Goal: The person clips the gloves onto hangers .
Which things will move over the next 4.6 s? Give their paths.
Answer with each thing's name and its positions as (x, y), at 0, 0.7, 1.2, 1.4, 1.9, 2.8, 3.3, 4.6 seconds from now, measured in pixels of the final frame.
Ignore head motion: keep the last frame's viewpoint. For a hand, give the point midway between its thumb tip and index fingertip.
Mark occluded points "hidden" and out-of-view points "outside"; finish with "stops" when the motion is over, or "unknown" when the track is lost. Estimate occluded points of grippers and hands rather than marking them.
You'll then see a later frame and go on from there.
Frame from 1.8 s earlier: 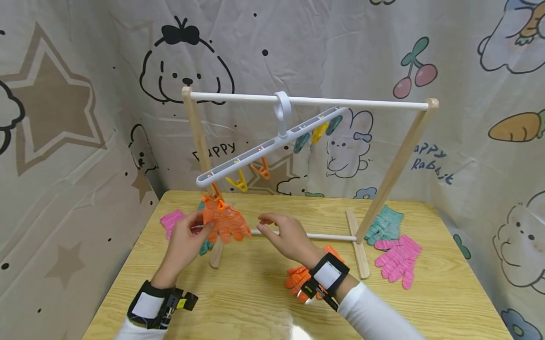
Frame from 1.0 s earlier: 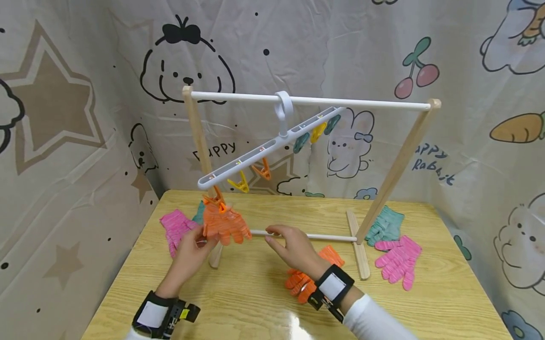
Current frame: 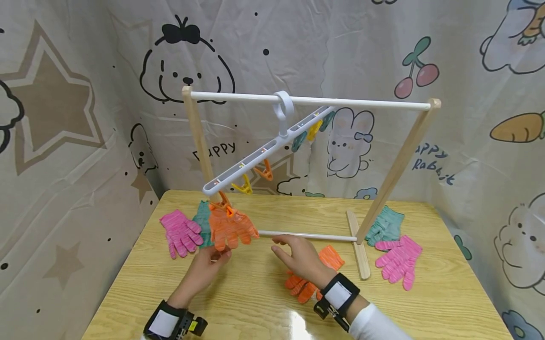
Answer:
orange knit glove: (306, 283) (306, 283) (306, 283) (306, 283) (306, 283) (306, 283) (306, 283) (315, 275)
left hand: (226, 248) (239, 256) (245, 257) (248, 258) (257, 260) (269, 266) (272, 265) (279, 266)
right hand: (266, 240) (271, 245) (275, 245) (277, 246) (285, 248) (304, 249) (319, 246) (325, 261)

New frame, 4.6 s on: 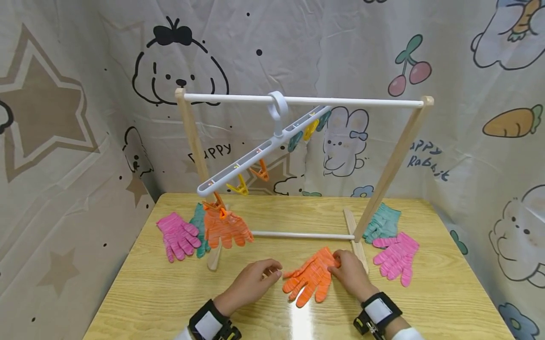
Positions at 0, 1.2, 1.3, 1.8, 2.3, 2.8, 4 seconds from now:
orange knit glove: (313, 275) (314, 266) (313, 263) (313, 249) (311, 239) (310, 233) (296, 227)
left hand: (277, 266) (282, 259) (282, 257) (280, 248) (280, 240) (281, 233) (261, 214)
right hand: (323, 260) (321, 249) (321, 246) (320, 235) (315, 227) (310, 221) (297, 214)

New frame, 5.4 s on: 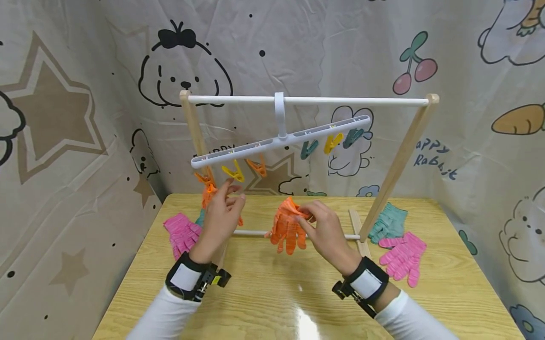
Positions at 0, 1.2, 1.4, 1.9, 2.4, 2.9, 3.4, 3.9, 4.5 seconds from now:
orange knit glove: (288, 226) (283, 227) (283, 227) (278, 227) (277, 227) (272, 227) (266, 223) (263, 217) (258, 212)
pale blue hanger with coloured clips: (281, 141) (282, 141) (281, 141) (282, 141) (283, 142) (287, 143) (289, 143) stops
left hand: (236, 185) (229, 164) (231, 165) (235, 164) (235, 164) (238, 169) (239, 172) (241, 172) (245, 173)
right hand: (289, 214) (285, 214) (284, 215) (279, 214) (277, 215) (272, 214) (264, 211) (258, 206) (254, 199)

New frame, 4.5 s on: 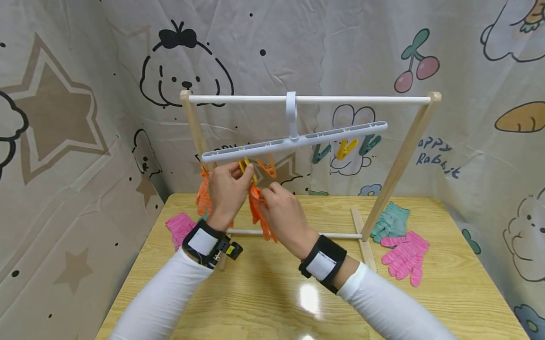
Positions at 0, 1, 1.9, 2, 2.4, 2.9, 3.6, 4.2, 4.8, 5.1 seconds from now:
orange knit glove: (259, 212) (262, 222) (262, 222) (262, 222) (262, 222) (262, 221) (261, 219) (263, 217) (261, 211) (261, 202)

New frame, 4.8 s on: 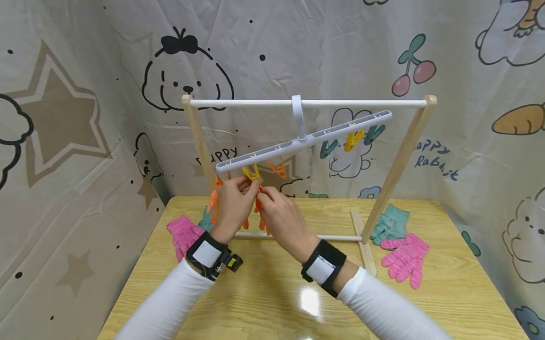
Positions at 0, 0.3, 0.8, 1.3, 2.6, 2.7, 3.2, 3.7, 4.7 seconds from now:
left hand: (254, 180) (253, 181) (253, 186) (254, 190) (257, 212) (257, 214) (259, 226) (260, 237) (264, 254)
right hand: (253, 202) (255, 206) (259, 212) (262, 214) (267, 228) (269, 230) (276, 236) (280, 243) (283, 259)

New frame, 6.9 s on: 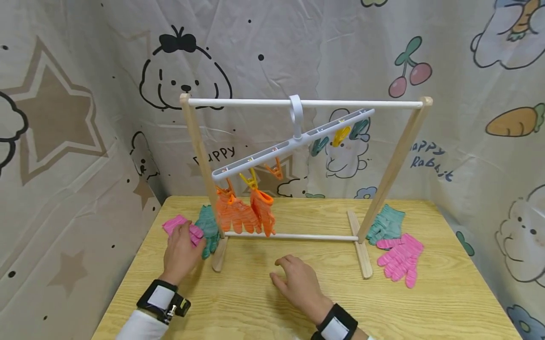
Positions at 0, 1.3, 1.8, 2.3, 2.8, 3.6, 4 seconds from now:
pink knit glove: (182, 229) (186, 234) (188, 238) (187, 236) (186, 229) (196, 222) (198, 223)
left hand: (194, 227) (179, 233) (177, 235) (176, 232) (176, 225) (185, 221) (188, 223)
right hand: (268, 266) (264, 263) (263, 261) (263, 260) (265, 256) (264, 249) (260, 251)

